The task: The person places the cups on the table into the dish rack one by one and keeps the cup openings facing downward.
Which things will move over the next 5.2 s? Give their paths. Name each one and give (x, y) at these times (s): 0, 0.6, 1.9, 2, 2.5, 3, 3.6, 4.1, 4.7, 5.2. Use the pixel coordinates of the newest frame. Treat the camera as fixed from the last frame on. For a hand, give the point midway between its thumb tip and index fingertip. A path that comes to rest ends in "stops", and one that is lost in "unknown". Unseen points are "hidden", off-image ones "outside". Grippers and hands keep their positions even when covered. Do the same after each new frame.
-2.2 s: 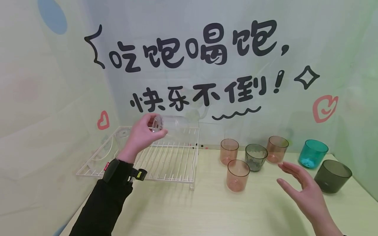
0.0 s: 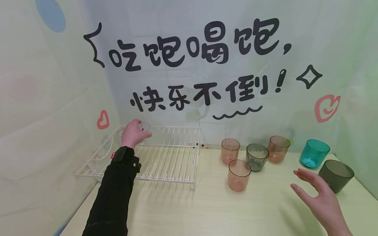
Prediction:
clear plastic cup: (148, 132) (147, 137) stops
left hand: (145, 127) (145, 131) (147, 133) (146, 133) (144, 133) (145, 133) (145, 132) (146, 131) (147, 133) (149, 134)
right hand: (288, 174) (291, 174) (293, 174) (293, 174) (294, 170) (297, 167) (299, 164) (301, 164) (306, 164) (312, 166)

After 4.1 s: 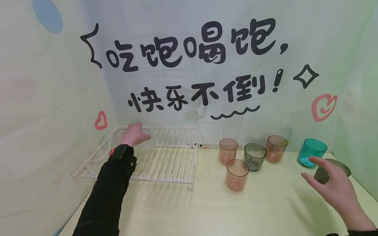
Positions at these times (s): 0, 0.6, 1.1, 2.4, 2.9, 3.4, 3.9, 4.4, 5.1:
left hand: (144, 132) (145, 133) (147, 135) (154, 142) (157, 146) (161, 148) (165, 151) (171, 153) (178, 154)
right hand: (298, 163) (303, 164) (310, 165) (316, 168) (315, 169) (315, 171) (316, 173) (319, 179) (318, 181)

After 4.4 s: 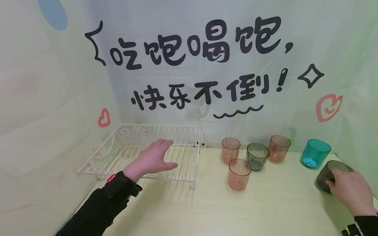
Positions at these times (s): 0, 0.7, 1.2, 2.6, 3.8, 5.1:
tall dark gray cup: (333, 176) (331, 176) (323, 169) (287, 148) (265, 142) (246, 141)
left hand: (173, 152) (181, 153) (185, 154) (195, 151) (206, 148) (215, 145)
right hand: (322, 180) (321, 182) (315, 177) (281, 158) (260, 152) (246, 149)

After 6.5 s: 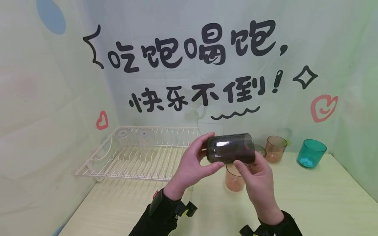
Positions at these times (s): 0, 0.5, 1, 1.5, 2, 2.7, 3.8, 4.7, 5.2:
tall dark gray cup: (230, 149) (230, 149) (229, 149) (224, 147) (219, 146) (214, 146) (200, 142) (190, 136) (184, 131)
right hand: (232, 154) (232, 155) (236, 154) (237, 153) (239, 153) (240, 156) (247, 160) (252, 164) (255, 167)

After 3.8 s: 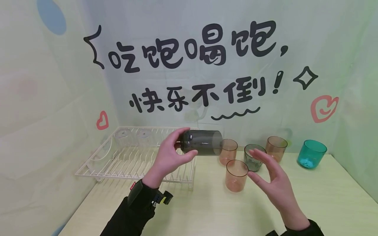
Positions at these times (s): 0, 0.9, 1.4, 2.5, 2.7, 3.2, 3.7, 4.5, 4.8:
tall dark gray cup: (201, 142) (191, 136) (185, 132) (176, 128) (175, 128) (172, 131) (169, 135) (166, 140) (167, 141)
left hand: (191, 140) (183, 132) (178, 127) (172, 123) (171, 124) (169, 127) (166, 130) (165, 133) (166, 134)
right hand: (247, 160) (253, 165) (256, 168) (268, 172) (270, 172) (273, 173) (280, 176) (283, 178) (283, 178)

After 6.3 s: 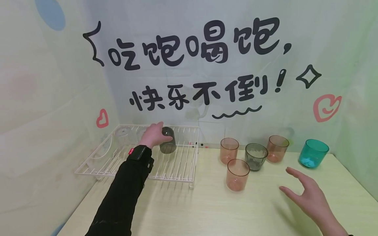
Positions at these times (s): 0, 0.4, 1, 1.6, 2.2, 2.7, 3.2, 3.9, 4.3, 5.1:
left hand: (166, 130) (168, 129) (172, 132) (178, 144) (184, 156) (188, 163) (189, 165) (192, 166) (193, 166) (200, 167)
right hand: (277, 175) (277, 174) (272, 172) (262, 170) (255, 168) (246, 168) (238, 169) (229, 172) (227, 175) (232, 178)

